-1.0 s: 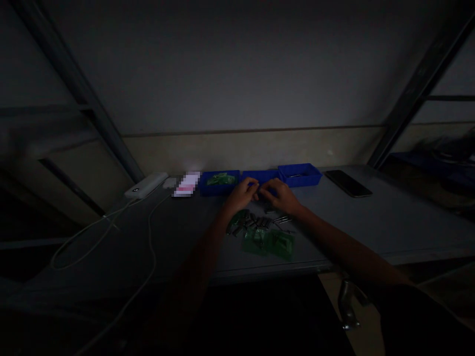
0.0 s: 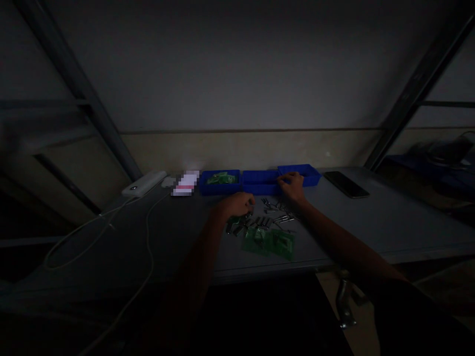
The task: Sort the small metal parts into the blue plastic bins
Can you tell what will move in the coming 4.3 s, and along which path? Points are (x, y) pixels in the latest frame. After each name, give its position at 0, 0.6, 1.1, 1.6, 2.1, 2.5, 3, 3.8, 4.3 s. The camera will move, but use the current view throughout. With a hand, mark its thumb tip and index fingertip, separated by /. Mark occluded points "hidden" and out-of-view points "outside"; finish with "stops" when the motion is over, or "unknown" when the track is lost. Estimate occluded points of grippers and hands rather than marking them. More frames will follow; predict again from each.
small metal pin: hidden (252, 205) (255, 193) (273, 179) (279, 179) hidden hidden hidden hidden
small metal pin: hidden hidden hidden hidden (260, 203) (262, 200) (248, 185) (257, 191) (269, 183)
left hand: (251, 211)/(255, 208) (247, 208)/(258, 201) (249, 195)/(255, 190) (257, 205)/(256, 203) (253, 206)/(256, 208) (259, 201)/(261, 200) (245, 182)/(247, 188) (254, 181)/(254, 198) (233, 177)/(233, 183)
right hand: (280, 179)/(277, 179) (272, 180)/(270, 182) (259, 197)/(256, 192) (272, 180)/(271, 181) (279, 178)/(279, 177) (279, 178)/(278, 178) (278, 179)/(277, 179) (259, 194)/(258, 192) (272, 183)/(270, 183)

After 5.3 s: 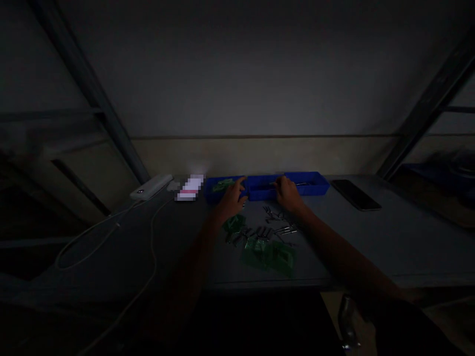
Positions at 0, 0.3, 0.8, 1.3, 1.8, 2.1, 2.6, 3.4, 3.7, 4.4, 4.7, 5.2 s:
small metal pin: hidden hidden (244, 204) (252, 197) (286, 182) (283, 179) hidden hidden hidden hidden hidden hidden
small metal pin: hidden hidden hidden hidden hidden hidden (249, 206) (257, 192) (280, 185) hidden hidden hidden
small metal pin: hidden hidden hidden hidden hidden hidden hidden hidden hidden (252, 201) (252, 196) (277, 187)
left hand: (245, 197)/(246, 179) (244, 198)/(248, 198) (241, 212)/(243, 213) (252, 192)/(253, 189) (247, 210)/(246, 206) (244, 210)/(244, 206) (246, 210)/(250, 206) (253, 195)/(253, 189) unknown
right hand: (275, 185)/(274, 184) (272, 185)/(272, 185) (265, 183)/(263, 184) (255, 201)/(252, 197) (284, 182)/(285, 181) (281, 179)/(281, 177) (275, 183)/(274, 181) (262, 192)/(262, 192) (282, 182)/(283, 183) (266, 189)/(267, 185) (252, 201)/(251, 195) (276, 188)/(272, 186)

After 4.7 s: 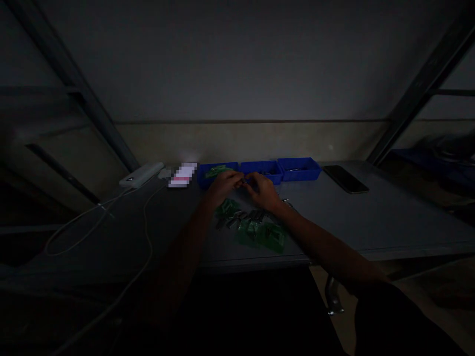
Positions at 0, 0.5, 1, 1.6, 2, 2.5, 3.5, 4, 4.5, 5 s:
small green plastic bag: (228, 208) (228, 208) (228, 208) (228, 208) (228, 208) (228, 208) (228, 208) (228, 208) (230, 210) (238, 189)
small metal pin: (244, 181) (269, 173) hidden hidden hidden hidden hidden hidden hidden hidden
small metal pin: hidden hidden (241, 193) (247, 182) (268, 173) hidden hidden hidden hidden hidden
left hand: (243, 175)/(243, 180) (235, 188)/(234, 189) (240, 193)/(239, 193) (245, 177)/(246, 187) (221, 186)/(220, 190) (231, 194)/(234, 194) (247, 202)/(247, 203) (251, 202)/(252, 204) (233, 195)/(241, 192) (240, 177)/(245, 175)
right hand: (244, 185)/(243, 180) (269, 173)/(265, 171) unknown

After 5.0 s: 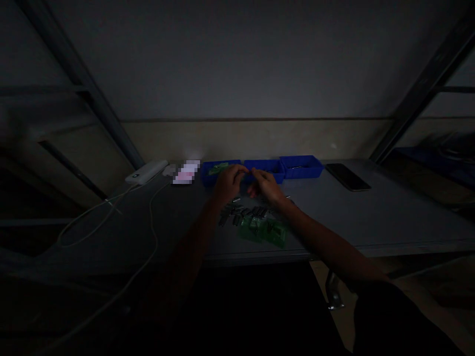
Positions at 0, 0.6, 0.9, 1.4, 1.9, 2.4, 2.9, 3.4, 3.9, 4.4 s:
small green plastic bag: (242, 184) (250, 186) (238, 176) (219, 160) (217, 163) (222, 168) (224, 169) (220, 169) stops
small metal pin: hidden hidden hidden hidden hidden hidden hidden (244, 188) (251, 177) (257, 169)
left hand: (242, 174)/(248, 172) (252, 178)/(253, 178) (232, 165)/(238, 172) (213, 165)/(215, 160) (210, 171)/(210, 153) (216, 170)/(216, 165) (221, 171)/(219, 162) (239, 175)/(243, 173) (248, 178)/(251, 176) (235, 197)/(232, 194)
right hand: (251, 168)/(245, 176) (258, 179)/(257, 165) (248, 184)/(243, 169) (255, 176)/(253, 170) (252, 180)/(250, 175) (250, 181)/(249, 179) (246, 196)/(239, 192) (245, 196)/(243, 194) (250, 179)/(249, 181) (257, 168)/(264, 169)

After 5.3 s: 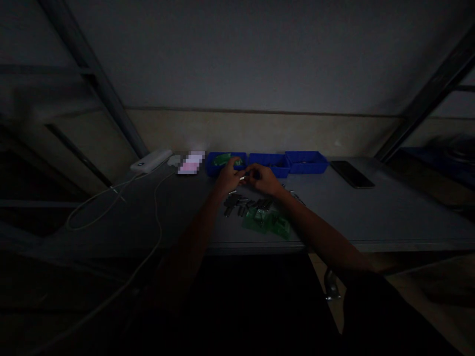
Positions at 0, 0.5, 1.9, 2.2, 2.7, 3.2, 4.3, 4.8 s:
small metal pin: (243, 178) (253, 163) hidden hidden hidden hidden hidden hidden
small metal pin: hidden hidden (249, 175) (248, 175) (255, 160) (254, 163) hidden hidden
left hand: (246, 172)/(240, 159) (236, 179)/(237, 179) (246, 173)/(249, 168) (242, 169)/(245, 166) (239, 187)/(241, 188) (240, 190)/(241, 190) (241, 187)/(239, 189) (242, 196)/(242, 193)
right hand: (247, 179)/(244, 174) (255, 162)/(256, 163) (250, 180)/(249, 175) (252, 176)/(252, 175) (255, 160)/(260, 161) (255, 163)/(258, 162) (265, 159)/(267, 161) (263, 164)/(265, 160)

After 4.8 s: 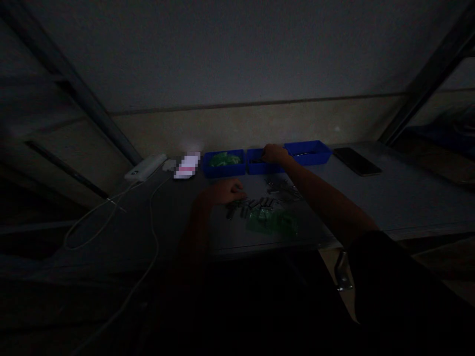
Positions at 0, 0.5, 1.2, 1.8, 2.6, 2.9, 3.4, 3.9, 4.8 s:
small metal pin: hidden (244, 191) (242, 172) (247, 170) (265, 157) hidden hidden hidden hidden
small metal pin: hidden hidden hidden hidden hidden hidden (255, 188) (246, 177) (264, 156)
left hand: (244, 195)/(243, 192) (245, 195)/(246, 190) (240, 168)/(243, 165) (244, 168)/(246, 177) (273, 199)/(273, 191) (266, 193)/(270, 195) (255, 191)/(257, 191) (245, 187)/(247, 183) (251, 202)/(249, 197)
right hand: (262, 159)/(264, 155) (249, 175)/(249, 174) (245, 176)/(244, 175) (248, 171)/(248, 170) (264, 158)/(264, 157) (262, 154)/(260, 155) (251, 171)/(249, 173) (250, 177)/(246, 178) (265, 156)/(268, 154)

